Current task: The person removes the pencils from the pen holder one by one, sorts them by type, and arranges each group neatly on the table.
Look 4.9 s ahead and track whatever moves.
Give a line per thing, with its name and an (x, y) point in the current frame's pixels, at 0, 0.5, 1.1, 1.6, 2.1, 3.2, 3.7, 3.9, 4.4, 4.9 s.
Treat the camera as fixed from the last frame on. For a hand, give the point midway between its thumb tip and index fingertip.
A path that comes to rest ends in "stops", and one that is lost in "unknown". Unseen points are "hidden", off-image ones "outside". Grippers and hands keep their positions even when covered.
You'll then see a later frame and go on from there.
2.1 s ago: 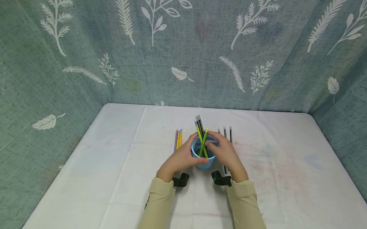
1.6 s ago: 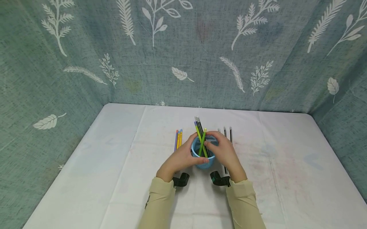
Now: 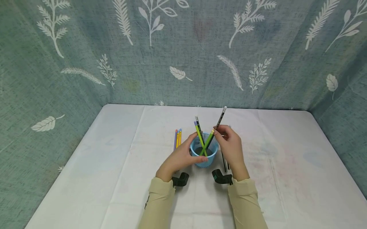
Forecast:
black pencil with white eraser: (216, 129) (221, 127) (227, 124) (233, 123) (236, 125) (238, 131) (237, 136) (238, 138) (237, 140) (236, 143)
right hand: (207, 128) (212, 127) (218, 125) (224, 122) (228, 122) (230, 129) (230, 131) (231, 133) (231, 135) (229, 138)

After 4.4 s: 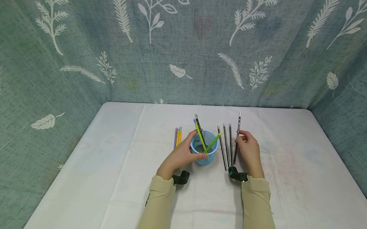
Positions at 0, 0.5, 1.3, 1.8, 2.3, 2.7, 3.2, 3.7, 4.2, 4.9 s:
black pencil with white eraser: (237, 138) (236, 142) (234, 145) stops
lime pencil with purple eraser: (200, 136) (200, 136) (200, 136) (200, 136) (200, 136) (200, 136) (200, 136) (199, 136) (197, 136) (190, 132)
left hand: (197, 142) (197, 142) (197, 142) (196, 142) (196, 141) (197, 142) (196, 141) (193, 133) (190, 132) (180, 128)
right hand: (231, 134) (229, 136) (227, 140) (225, 132) (207, 135) (203, 139) (200, 140) stops

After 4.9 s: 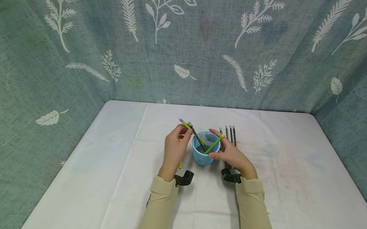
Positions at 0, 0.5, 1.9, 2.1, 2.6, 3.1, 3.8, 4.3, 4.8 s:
lime pencil with purple eraser: (193, 132) (186, 126) (174, 126) (174, 126) (173, 131) (172, 135) (174, 140) (174, 144) (174, 145)
left hand: (184, 129) (178, 123) (169, 120) (168, 120) (168, 122) (167, 126) (168, 131) (168, 134) (168, 137)

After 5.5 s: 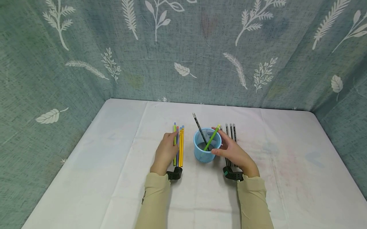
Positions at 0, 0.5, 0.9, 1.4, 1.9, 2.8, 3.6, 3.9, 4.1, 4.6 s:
left hand: (171, 137) (172, 139) (173, 139) (176, 134) (188, 132) (194, 133) (196, 137) stops

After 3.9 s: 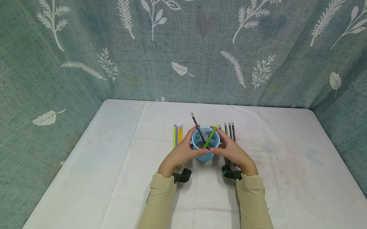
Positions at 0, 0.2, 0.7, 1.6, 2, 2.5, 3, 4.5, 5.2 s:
black pencil with white eraser: (200, 132) (200, 132) (200, 132) (202, 132) (204, 133) (209, 130) (221, 124) (250, 123) (241, 130)
right hand: (203, 137) (204, 135) (201, 132) (197, 133) (197, 134) (201, 130) (211, 124) (241, 121) (233, 126)

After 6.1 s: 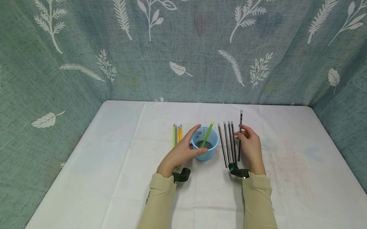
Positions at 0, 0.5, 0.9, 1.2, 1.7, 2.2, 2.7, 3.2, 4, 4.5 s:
black pencil with white eraser: (240, 135) (238, 140) stops
right hand: (233, 128) (232, 131) (232, 134) (232, 134) (233, 135) (234, 132) (230, 128) (217, 128) (207, 130) (202, 135)

